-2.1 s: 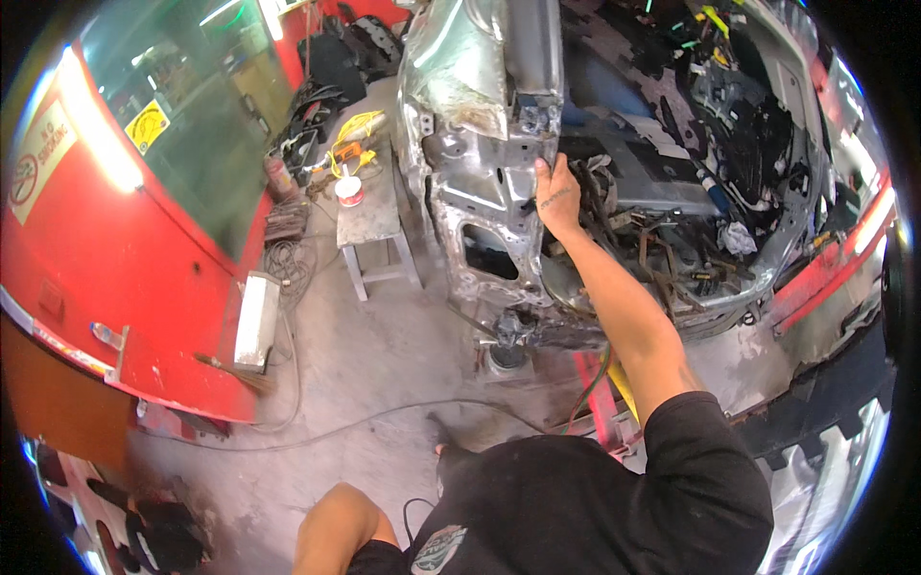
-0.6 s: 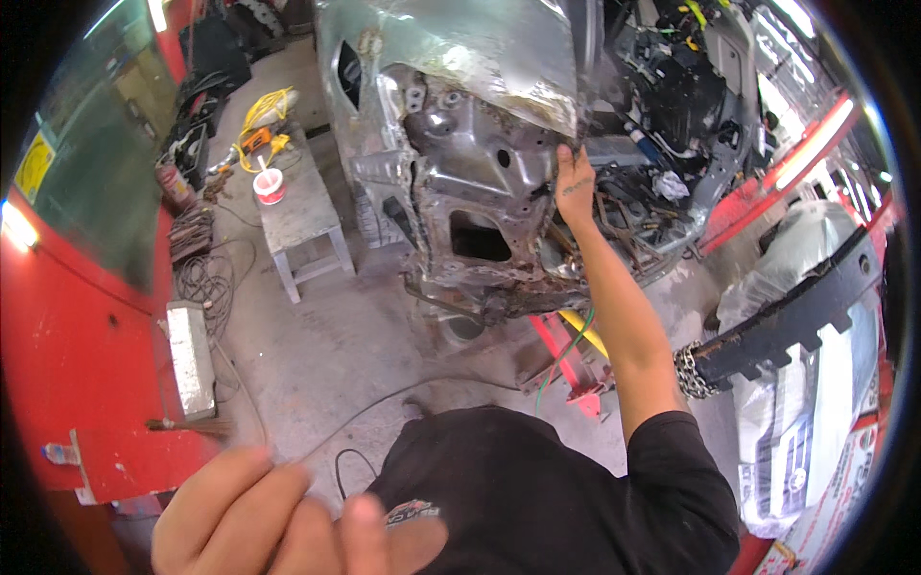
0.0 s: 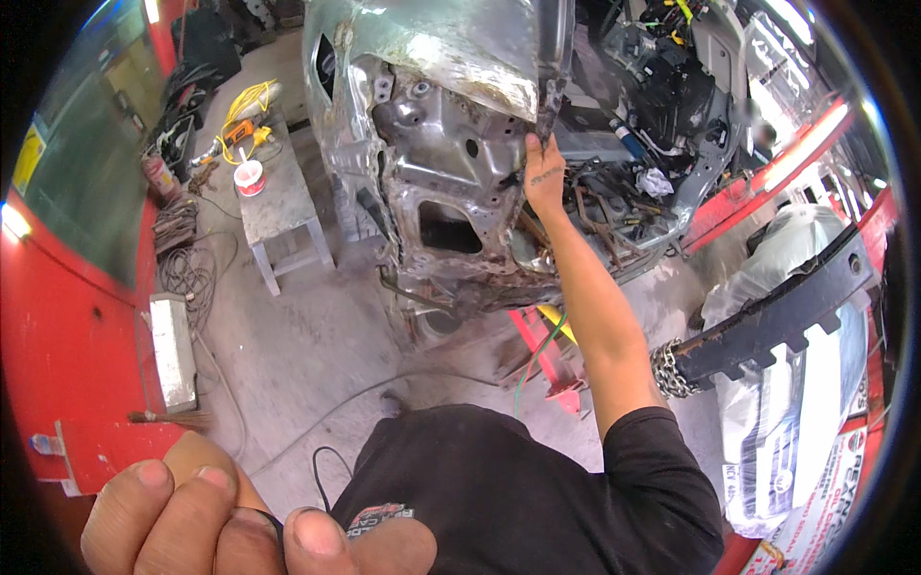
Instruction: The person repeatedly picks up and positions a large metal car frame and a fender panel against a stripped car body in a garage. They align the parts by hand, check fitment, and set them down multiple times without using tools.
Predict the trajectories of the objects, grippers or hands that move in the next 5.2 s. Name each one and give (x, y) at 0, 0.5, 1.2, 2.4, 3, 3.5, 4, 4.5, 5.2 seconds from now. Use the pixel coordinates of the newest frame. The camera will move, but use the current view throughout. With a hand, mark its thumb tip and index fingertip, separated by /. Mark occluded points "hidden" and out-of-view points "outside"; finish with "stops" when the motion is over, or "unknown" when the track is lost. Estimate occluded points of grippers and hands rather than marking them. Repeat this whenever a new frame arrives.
yellow-handled locking pliers: hidden hidden hidden outside outside outside (298, 23) (236, 225) (427, 306)
left hand: (355, 565)/(296, 560) (426, 383)/(408, 364) (331, 450)/(335, 454) (250, 194)/(252, 197) (322, 25)/outside (325, 31)/(332, 2) (326, 30)/(331, 0) (329, 31)/(333, 2) (319, 8)/outside
right hand: (518, 125)/(532, 122) (513, 129)/(522, 126) (526, 131)/(536, 138) (257, 108)/(254, 94) outside outside outside (237, 212)/(274, 230) (431, 306)/(449, 301)

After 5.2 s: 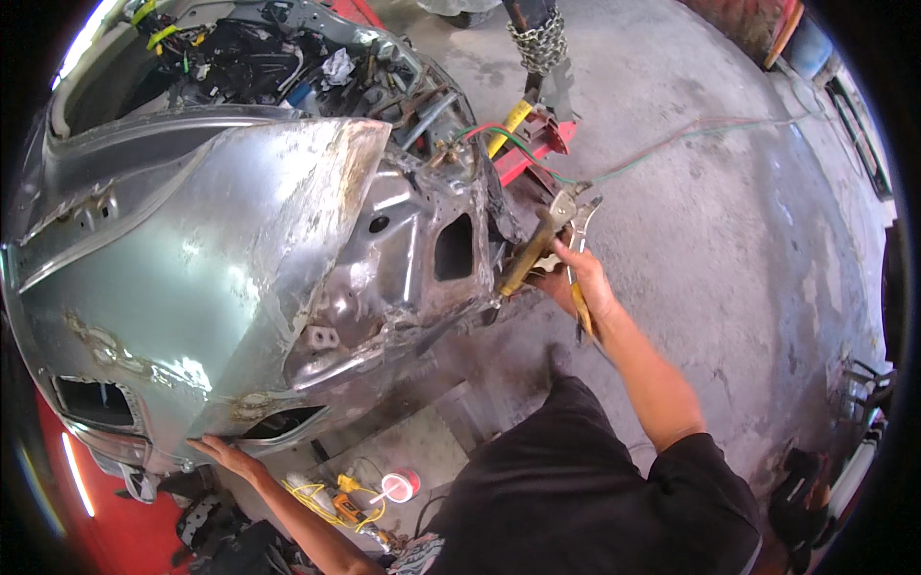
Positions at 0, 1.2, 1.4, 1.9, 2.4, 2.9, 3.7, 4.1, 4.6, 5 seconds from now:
silver car quarter panel (fender): (187, 323) (187, 323) (187, 323) (224, 377) (224, 307) (252, 307) (260, 301) (270, 279) (286, 277) (299, 349)
yellow-handled locking pliers: (558, 247) (430, 129) hidden hidden hidden hidden hidden hidden hidden hidden
left hand: (203, 437)/(190, 437) (230, 441)/(237, 429) (235, 440)/(240, 428) (226, 444)/(225, 419) (221, 436)/(217, 412) (220, 443)/(216, 421) (224, 448)/(223, 426) (237, 446)/(237, 425) (259, 479)/(255, 457) (327, 549)/(315, 526)
right hand: (558, 243)/(542, 230) (430, 141)/(422, 139) (432, 136)/(424, 136) (265, 98)/(254, 67) (147, 134)/(167, 88) (138, 110)/(165, 75) (139, 81)/(181, 62) (213, 13)/outside outside (262, 3)/outside

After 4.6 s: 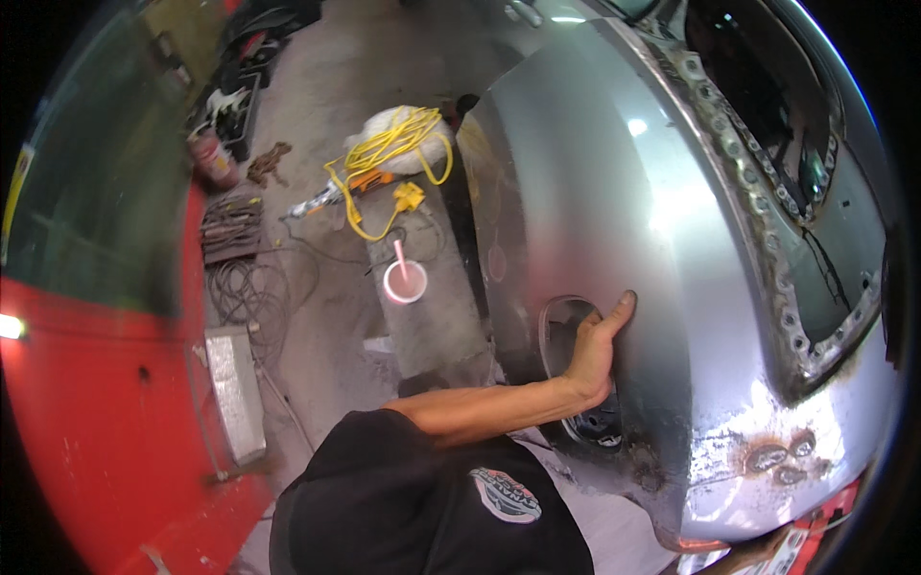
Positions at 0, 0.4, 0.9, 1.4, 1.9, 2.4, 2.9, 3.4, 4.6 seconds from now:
silver car quarter panel (fender): (684, 331) (640, 325) (521, 481) (386, 546) (331, 556) outside outside (316, 568) (196, 377)
left hand: (626, 295)/(644, 303) (568, 425)/(592, 408) (376, 558)/(415, 504) (323, 517)/(349, 491) (315, 516)/(338, 503) (300, 570)/(285, 554) outside/(291, 570) outside (224, 425)/(224, 432)
right hand: (785, 515)/(794, 510) (776, 518)/(783, 500) (761, 526)/(767, 501) outside outside outside outside outside (159, 279)/(158, 269)

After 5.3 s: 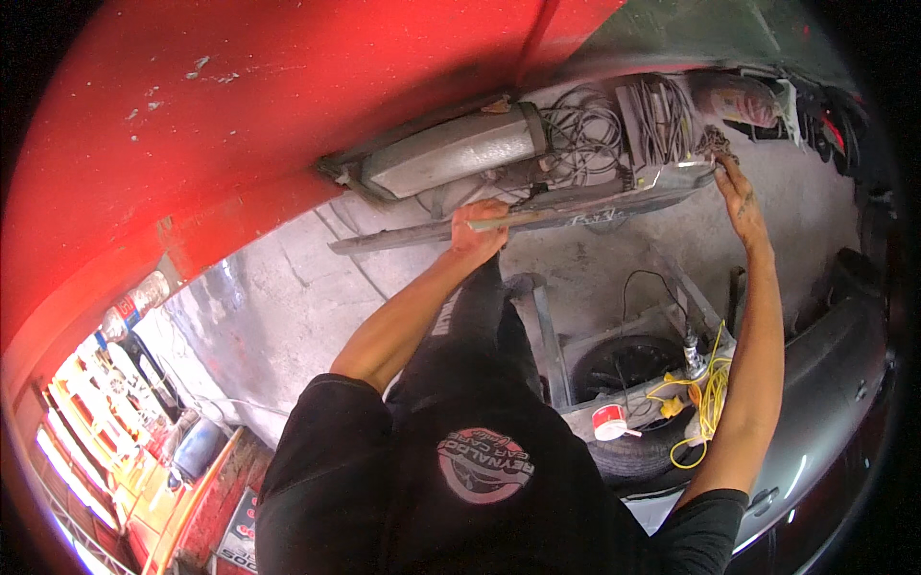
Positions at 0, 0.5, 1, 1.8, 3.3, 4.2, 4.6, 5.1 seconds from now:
silver car quarter panel (fender): (554, 213) (622, 136) (549, 119) (501, 128) (565, 316) stops
left hand: (505, 223)/(498, 222) (496, 180)/(485, 178) (452, 142)/(435, 145) (422, 143)/(399, 141) (580, 257)/(572, 253) (513, 549)/(516, 546) (517, 572)/(523, 572) (513, 569)/(518, 566)
right hand: (716, 169)/(715, 154) (704, 122)/(708, 104) (645, 260)/(655, 239) (592, 318)/(599, 305) (482, 371)/(493, 365) (426, 423)/(428, 417) (416, 421)/(417, 415) (411, 415)/(413, 411)

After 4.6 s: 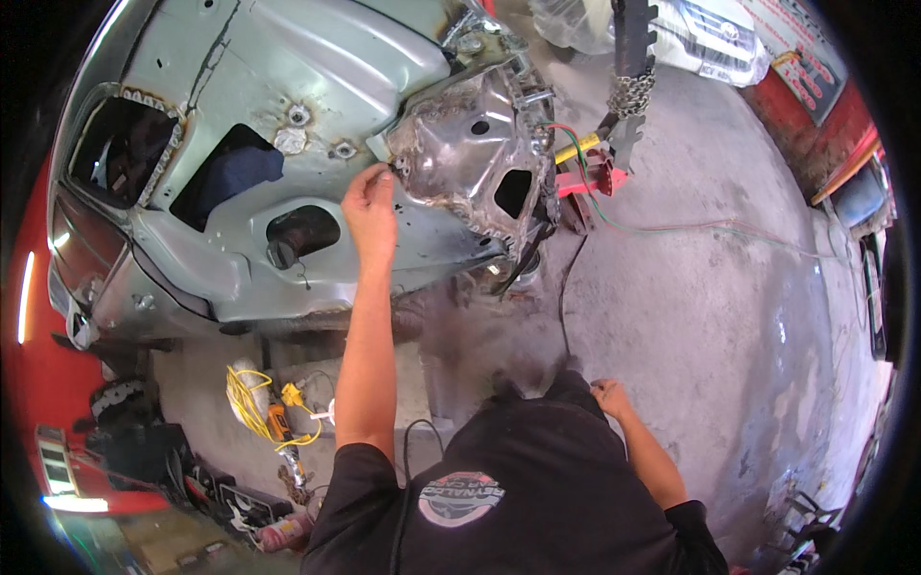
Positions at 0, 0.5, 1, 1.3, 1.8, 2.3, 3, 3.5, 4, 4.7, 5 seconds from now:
left hand: (390, 177)/(382, 165) (406, 172)/(399, 177) (402, 165)/(388, 182) (402, 169)/(386, 188) (402, 163)/(358, 165) (402, 160)/(366, 162) (402, 169)/(362, 167) (405, 173)/(368, 165) (404, 165)/(368, 166) (416, 169)/(395, 175) (417, 168)/(399, 169)
right hand: (592, 389)/(593, 384) (609, 355)/(607, 352) (613, 319)/(610, 319) (614, 322)/(612, 321) (616, 313)/(613, 312) (620, 313)/(618, 310) (612, 316)/(611, 317) (613, 316)/(612, 317) (621, 298)/(619, 299) (468, 197)/(452, 164) (452, 209)/(436, 171)

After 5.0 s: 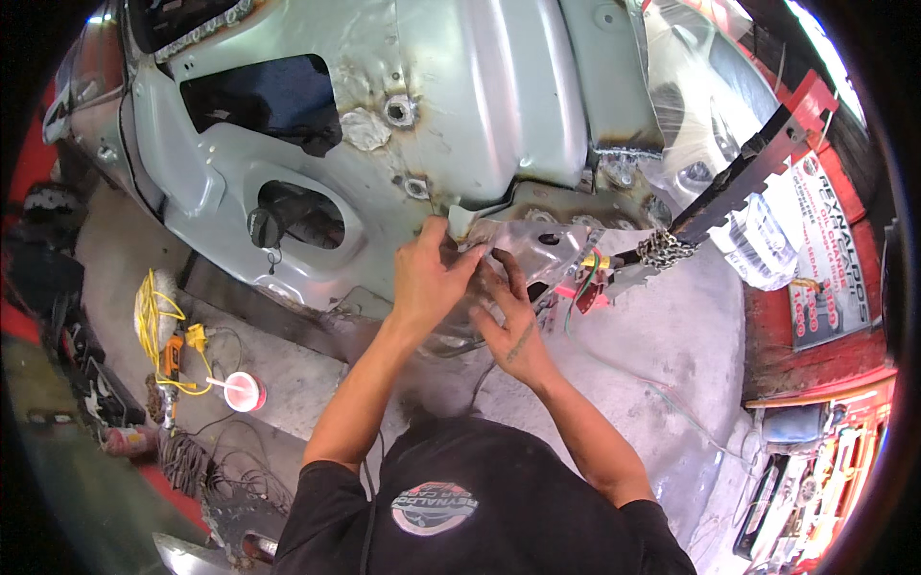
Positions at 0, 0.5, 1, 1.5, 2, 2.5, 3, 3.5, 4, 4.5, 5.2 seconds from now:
left hand: (474, 249)/(455, 235) (483, 256)/(467, 236) (484, 254)/(461, 242) (498, 259)/(468, 250) (489, 255)/(460, 246) (479, 216)/(452, 217) (472, 206)/(430, 215) (469, 212)/(432, 209) (464, 211)/(423, 206) (449, 204)/(413, 227) (430, 252)/(407, 251)
right hand: (477, 312)/(487, 260) (478, 324)/(497, 266) (475, 315)/(497, 258) (481, 320)/(483, 268) (478, 319)/(493, 257) (480, 304)/(487, 244) (493, 327)/(488, 287) (495, 324)/(487, 284) stops

